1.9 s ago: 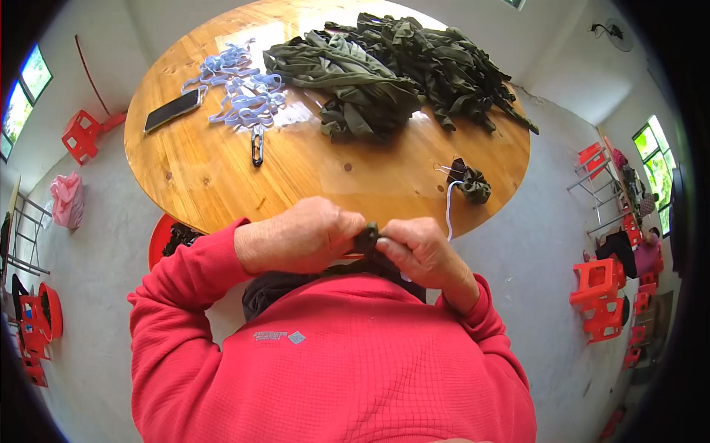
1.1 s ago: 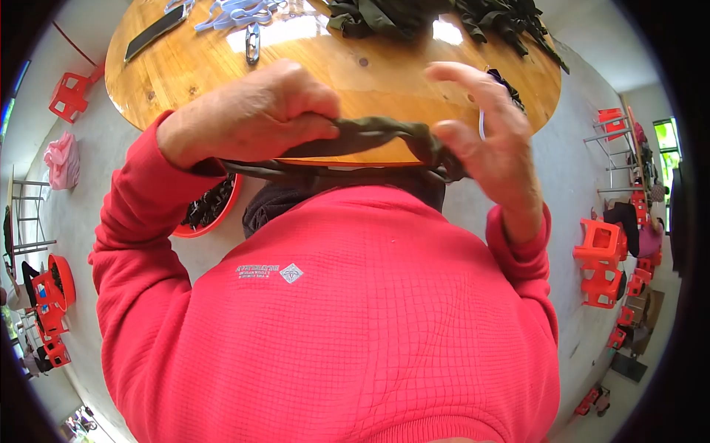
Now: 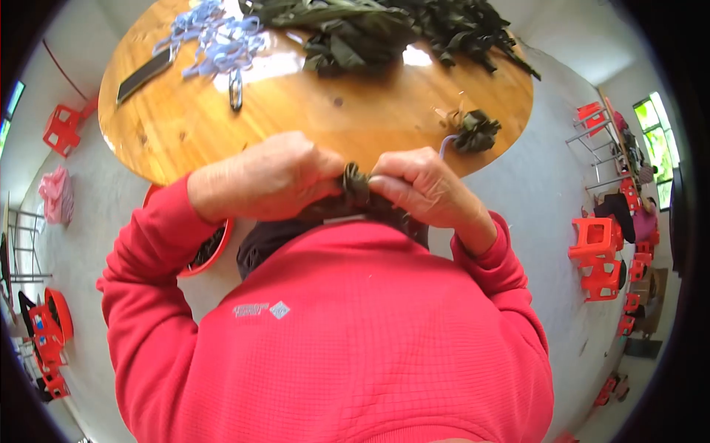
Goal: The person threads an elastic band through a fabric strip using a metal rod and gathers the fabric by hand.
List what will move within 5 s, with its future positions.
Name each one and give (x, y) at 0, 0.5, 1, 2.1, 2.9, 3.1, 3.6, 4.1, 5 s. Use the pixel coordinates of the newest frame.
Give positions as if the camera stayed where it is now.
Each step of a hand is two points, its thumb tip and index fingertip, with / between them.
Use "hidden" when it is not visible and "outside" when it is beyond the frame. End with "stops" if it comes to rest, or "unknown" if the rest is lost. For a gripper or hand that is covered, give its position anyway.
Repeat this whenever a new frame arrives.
olive green fabric strip: (355, 188) (355, 167) (363, 175) (362, 165) (369, 170) (357, 180) (365, 163) (370, 173) (363, 164)
pale blue-white elastic band: (446, 143) hidden hidden (404, 148) (396, 134) (397, 147) (379, 144) (389, 147) hidden
left hand: (327, 188)/(324, 185) (272, 163)/(268, 168) (332, 174)/(328, 166) (306, 165)/(290, 162) (316, 175)/(331, 157) (284, 158)/(283, 158) (328, 152)/(322, 150) (308, 159)/(298, 158) (304, 146)/(303, 149)
right hand: (374, 186)/(383, 186) (431, 165)/(435, 176) (399, 170)/(408, 171) (411, 171)/(411, 172) (415, 171)/(425, 175) (444, 172)/(446, 176) (388, 158)/(393, 163) (417, 172)/(421, 177) (416, 162)/(415, 165)

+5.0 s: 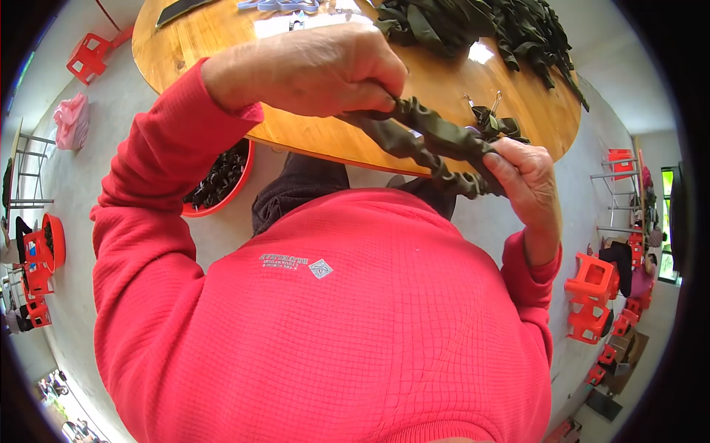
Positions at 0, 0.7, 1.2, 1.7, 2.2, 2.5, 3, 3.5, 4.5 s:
olive green fabric strip: (438, 138) (425, 147) (425, 166) (417, 160) (423, 164) (419, 169) (423, 171) (428, 178) (426, 184)
pale blue-white elastic band: hidden (455, 132) (432, 129) (431, 134) (443, 136) (466, 129) (440, 135) (443, 144) (451, 138)
left hand: (387, 101)/(382, 104) (378, 124)/(378, 124) (410, 142)/(407, 136) (394, 139)/(397, 138) (397, 141)/(393, 141) (401, 153)/(398, 153) (403, 149)/(402, 147) (410, 158)/(406, 155) (421, 156)/(426, 154)
right hand: (486, 153)/(482, 156) (479, 161)/(467, 149) (448, 152)/(436, 135) (448, 154)/(438, 138) (466, 162)/(450, 149) (440, 160)/(426, 143) (441, 158)/(433, 151) (449, 170)/(436, 155) (425, 174)/(421, 169)

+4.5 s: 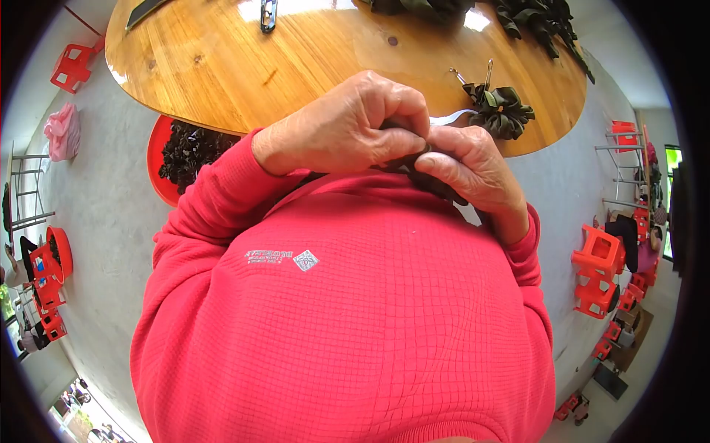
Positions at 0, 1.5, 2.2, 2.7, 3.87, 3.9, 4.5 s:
olive green fabric strip: (422, 172) (440, 173) (433, 169) (449, 182) (420, 164) (418, 162) (410, 148)
pale blue-white elastic band: (449, 117) (437, 125) (447, 117) (441, 134) (436, 122) (436, 122) (369, 123)
left hand: (415, 140)/(420, 137) (409, 128)/(407, 129) (415, 140)/(413, 137) (409, 136)/(410, 137) (413, 142)/(423, 130) (415, 140)/(425, 127) (377, 136)/(385, 101)
right hand: (420, 160)/(416, 153) (488, 179)/(474, 162) (461, 177)/(449, 156) (493, 178)/(477, 166) (444, 158)/(435, 141) (439, 158)/(430, 138) (442, 168)/(434, 144)

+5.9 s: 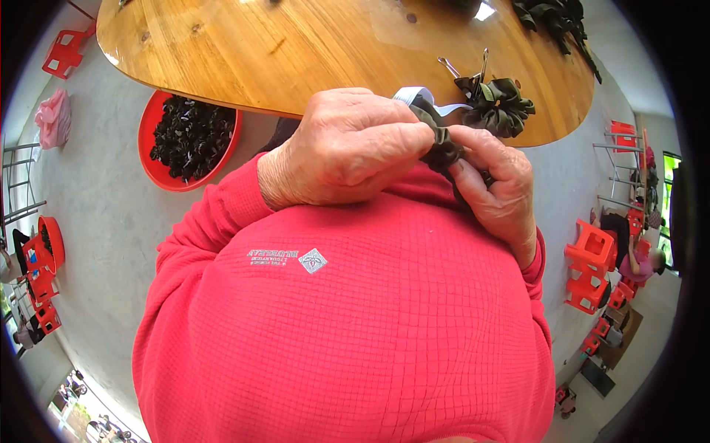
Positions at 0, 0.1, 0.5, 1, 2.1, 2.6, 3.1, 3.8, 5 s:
olive green fabric strip: (439, 146) (439, 146) (431, 141) (432, 138) (422, 138) (421, 135) (421, 129) (430, 136) (417, 166)
pale blue-white elastic band: (415, 95) (415, 95) (413, 97) (419, 90) (429, 106) (430, 106) (435, 103) (450, 108) hidden
left hand: (409, 140)/(429, 133) (406, 138)/(424, 126) (391, 111)/(401, 88) (396, 102)/(406, 88) (403, 82)/(406, 92) (407, 79)/(410, 94) (409, 72)/(414, 90) (411, 84)/(415, 102) (393, 120)/(398, 139)
right hand: (455, 162)/(448, 131) (454, 161)/(448, 131) (453, 158)/(447, 133) (459, 160)/(451, 131) (446, 168)/(441, 137) (445, 164)/(437, 133) (442, 160)/(432, 128) (450, 164)/(442, 134) (438, 147)/(421, 118)

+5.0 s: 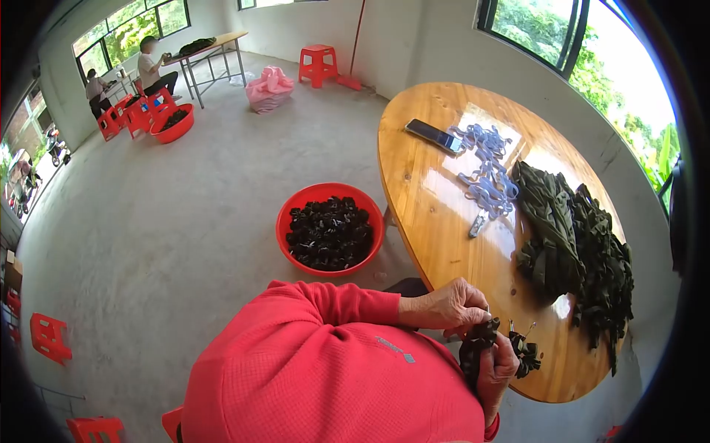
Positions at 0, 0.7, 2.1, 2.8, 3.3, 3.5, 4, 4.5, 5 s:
olive green fabric strip: (477, 346) (441, 307) (476, 303) (514, 344) (494, 340) (493, 347) (489, 345) (487, 335) (480, 332)
thin metal rod: hidden hidden hidden (522, 313) (507, 283) (509, 293) (501, 294) (493, 288) (481, 283)
left hand: (488, 317)/(483, 327) (448, 267)/(439, 283) (480, 285)/(473, 298) (526, 322)/(516, 333) (500, 289)/(521, 283) (516, 290)/(504, 304) (506, 293)/(497, 306) (497, 289)/(487, 296) (481, 285)/(485, 286)
right hand: (486, 349)/(490, 331) (454, 292)/(450, 282) (470, 315)/(479, 301) (505, 362)/(502, 356) (491, 368)/(484, 369) (490, 374)/(480, 376) (488, 373)/(479, 376) (486, 363)/(480, 360) (486, 361)/(479, 359)

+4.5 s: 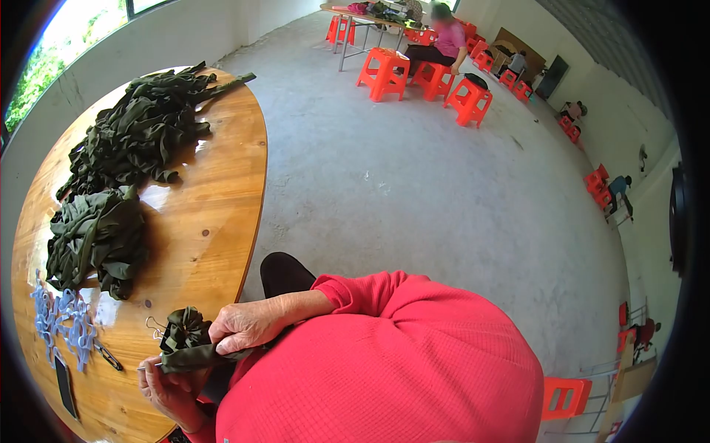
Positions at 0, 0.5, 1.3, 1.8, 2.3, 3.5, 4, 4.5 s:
left hand: (147, 367)/(159, 363) (153, 368)/(153, 357) (148, 361)/(164, 363) (185, 353)/(188, 363) (188, 354)/(189, 364) (148, 363)/(165, 362) (147, 360)/(159, 361) (154, 359)/(166, 359)

